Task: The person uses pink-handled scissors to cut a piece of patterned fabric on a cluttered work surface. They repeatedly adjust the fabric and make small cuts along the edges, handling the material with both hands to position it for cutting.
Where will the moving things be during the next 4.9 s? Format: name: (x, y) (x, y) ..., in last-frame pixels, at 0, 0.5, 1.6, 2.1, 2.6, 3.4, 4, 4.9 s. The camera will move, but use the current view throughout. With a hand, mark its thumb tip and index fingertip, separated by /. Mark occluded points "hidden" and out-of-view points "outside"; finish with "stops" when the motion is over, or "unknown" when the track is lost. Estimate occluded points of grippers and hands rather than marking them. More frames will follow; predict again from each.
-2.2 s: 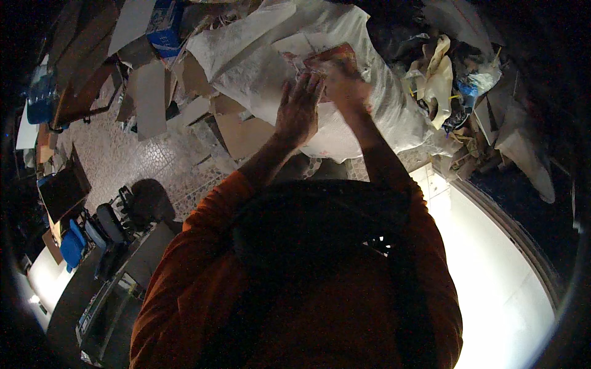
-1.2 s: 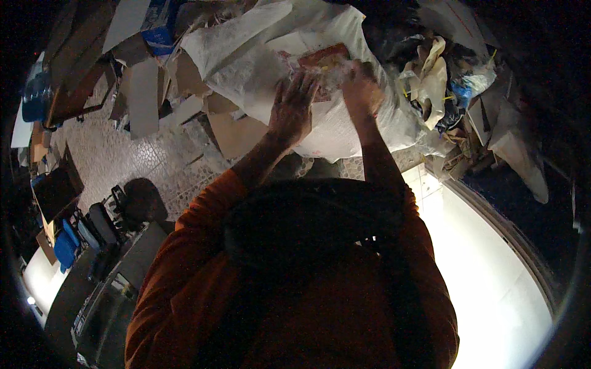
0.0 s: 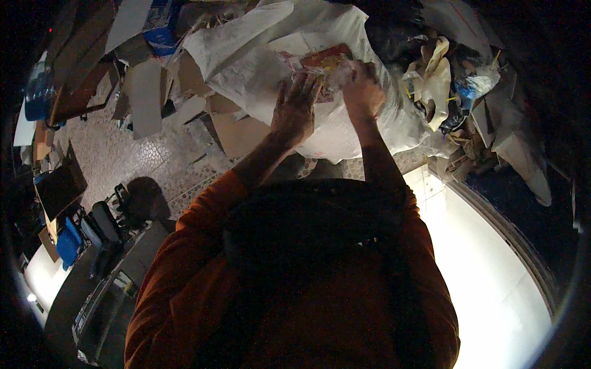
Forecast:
red and white patterned square piece: (325, 70) (325, 69) (332, 64) (346, 56) (456, 17) outside (500, 21) (502, 12)
pink-red handled utility knife: (355, 77) (352, 76) (362, 115) (374, 100) (451, 86) (492, 54) (519, 66) hidden
left hand: (309, 108)/(320, 79) (309, 109)/(321, 80) (315, 72)/(310, 52) (340, 50)/(327, 30) (432, 31)/(425, 14) (434, 12)/(411, 7) (497, 38)/(478, 15) (481, 38)/(459, 26)
right hand: (350, 76)/(351, 66) (338, 72)/(343, 64) (353, 78)/(367, 71) (368, 65)/(365, 59) (473, 45)/(471, 48) (461, 47)/(496, 26) (513, 67)/(524, 52) (500, 51)/(511, 49)

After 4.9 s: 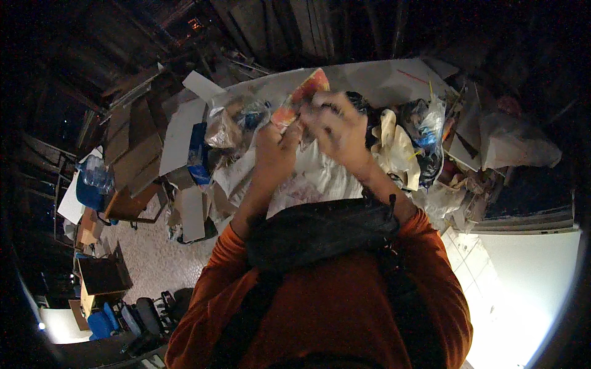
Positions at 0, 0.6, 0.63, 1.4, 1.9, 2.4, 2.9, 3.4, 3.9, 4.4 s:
red and white patterned square piece: (302, 97) (295, 97) (295, 96) (298, 104) (285, 117) (274, 111) (277, 135) (303, 181) (302, 189) (305, 188)
pink-red handled utility knife: hidden hidden hidden (345, 111) (343, 105) (329, 97) (326, 105) (325, 212) (317, 221) (314, 216)
left hand: (299, 122)/(298, 123) (291, 126)/(292, 127) (289, 125)/(290, 125) (300, 135)/(308, 101) (268, 121)/(269, 112) (261, 98)/(268, 90) (272, 113)/(278, 113) (299, 192)/(306, 189) (300, 203)/(299, 205) (304, 201)/(301, 200)
right hand: (312, 118)/(310, 112) (300, 119)/(296, 114) (298, 119)/(294, 113) (326, 94)/(323, 101) (336, 92)/(331, 99) (324, 101)/(327, 102) (320, 115)/(327, 107) (327, 181)/(321, 187) (317, 219)/(318, 221) (315, 215)/(319, 216)

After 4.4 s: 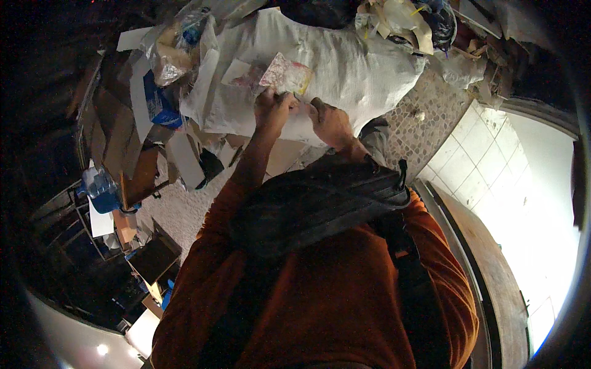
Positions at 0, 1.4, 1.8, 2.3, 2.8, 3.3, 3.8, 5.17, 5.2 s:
red and white patterned square piece: (286, 77) (294, 64) (298, 66) stops
pink-red handled utility knife: (309, 107) (339, 57) (348, 63) (347, 65) (339, 86) (344, 67) (337, 79) (349, 56) (348, 53)
left hand: (290, 93)/(286, 93) (293, 81)/(297, 47) (295, 81)/(303, 48) (296, 82)/(303, 47) (287, 85)/(299, 46) stops
right hand: (310, 106)/(316, 106) (317, 54)/(313, 47) (331, 64)/(325, 57) (328, 67)/(324, 64) (317, 80)/(315, 73) (321, 68)/(321, 64) (319, 76)/(315, 76) (323, 51)/(324, 46) (324, 47)/(325, 42)

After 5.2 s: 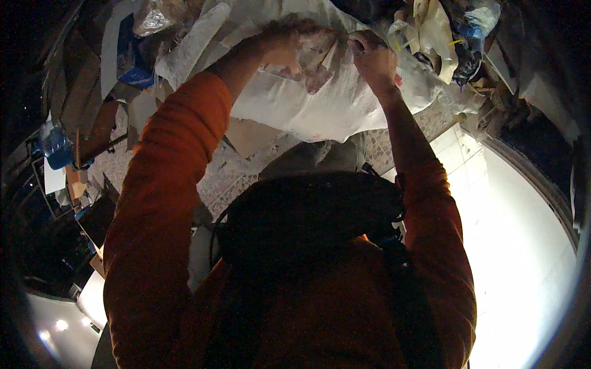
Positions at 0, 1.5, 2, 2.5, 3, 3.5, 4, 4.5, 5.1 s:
pink-red handled utility knife: (374, 59) (367, 83) (372, 68) (370, 74) (354, 89) (364, 76) (368, 76) (369, 75) (366, 80)
right hand: (350, 43)/(353, 37) (345, 71)/(341, 62) (347, 56)/(345, 54) (347, 63)/(341, 53) (332, 81)/(325, 75) (340, 63)/(338, 57) (348, 68)/(344, 60) (345, 66)/(341, 57) (341, 68)/(340, 65)

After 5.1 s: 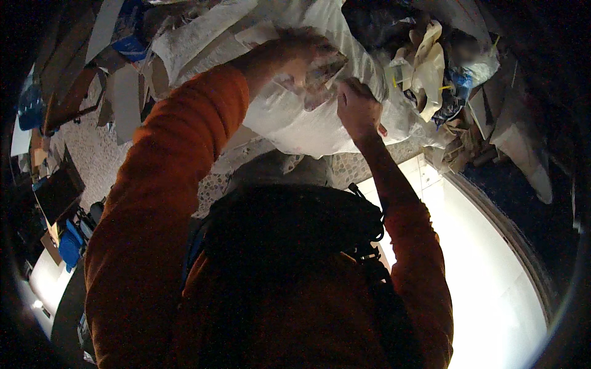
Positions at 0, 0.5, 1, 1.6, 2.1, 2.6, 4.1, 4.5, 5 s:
pink-red handled utility knife: (360, 107) (362, 105) (362, 102) (370, 97) (363, 97) (361, 101) (349, 85) (354, 79) (357, 129)
right hand: (340, 90)/(340, 87) (345, 88)/(342, 81) (344, 86)/(343, 80) (347, 82)/(348, 75) (344, 81)/(345, 76) (340, 83)/(342, 77) (339, 77)/(344, 78) (341, 74)/(347, 73) (356, 95)/(354, 100)

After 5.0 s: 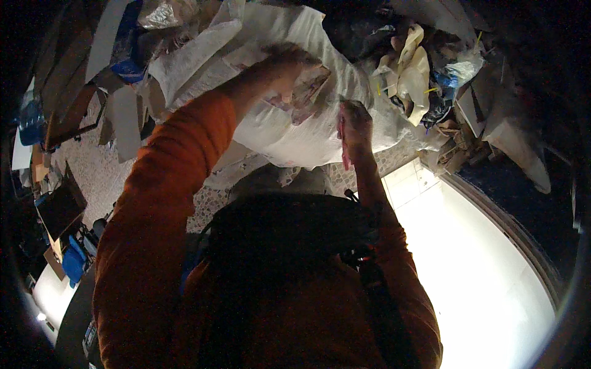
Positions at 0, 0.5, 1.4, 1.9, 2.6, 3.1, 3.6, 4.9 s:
red and white patterned square piece: (309, 81) (343, 53) (466, 108) (471, 113) (481, 54) outside outside outside
pink-red handled utility knife: (344, 138) (379, 138) (487, 153) (488, 152) (492, 123) (448, 107) (493, 86) (498, 63)
left hand: (285, 94)/(317, 65) (331, 48)/(322, 45) (505, 82)/(479, 50) (530, 94)/(526, 71) (483, 31)/(452, 1) outside outside unknown
right hand: (340, 105)/(339, 111) (382, 104)/(378, 96) (488, 122)/(481, 116) (497, 113)/(489, 124) (511, 92)/(490, 90) (464, 96)/(442, 92) (509, 51)/(479, 55) (503, 40)/(489, 36)

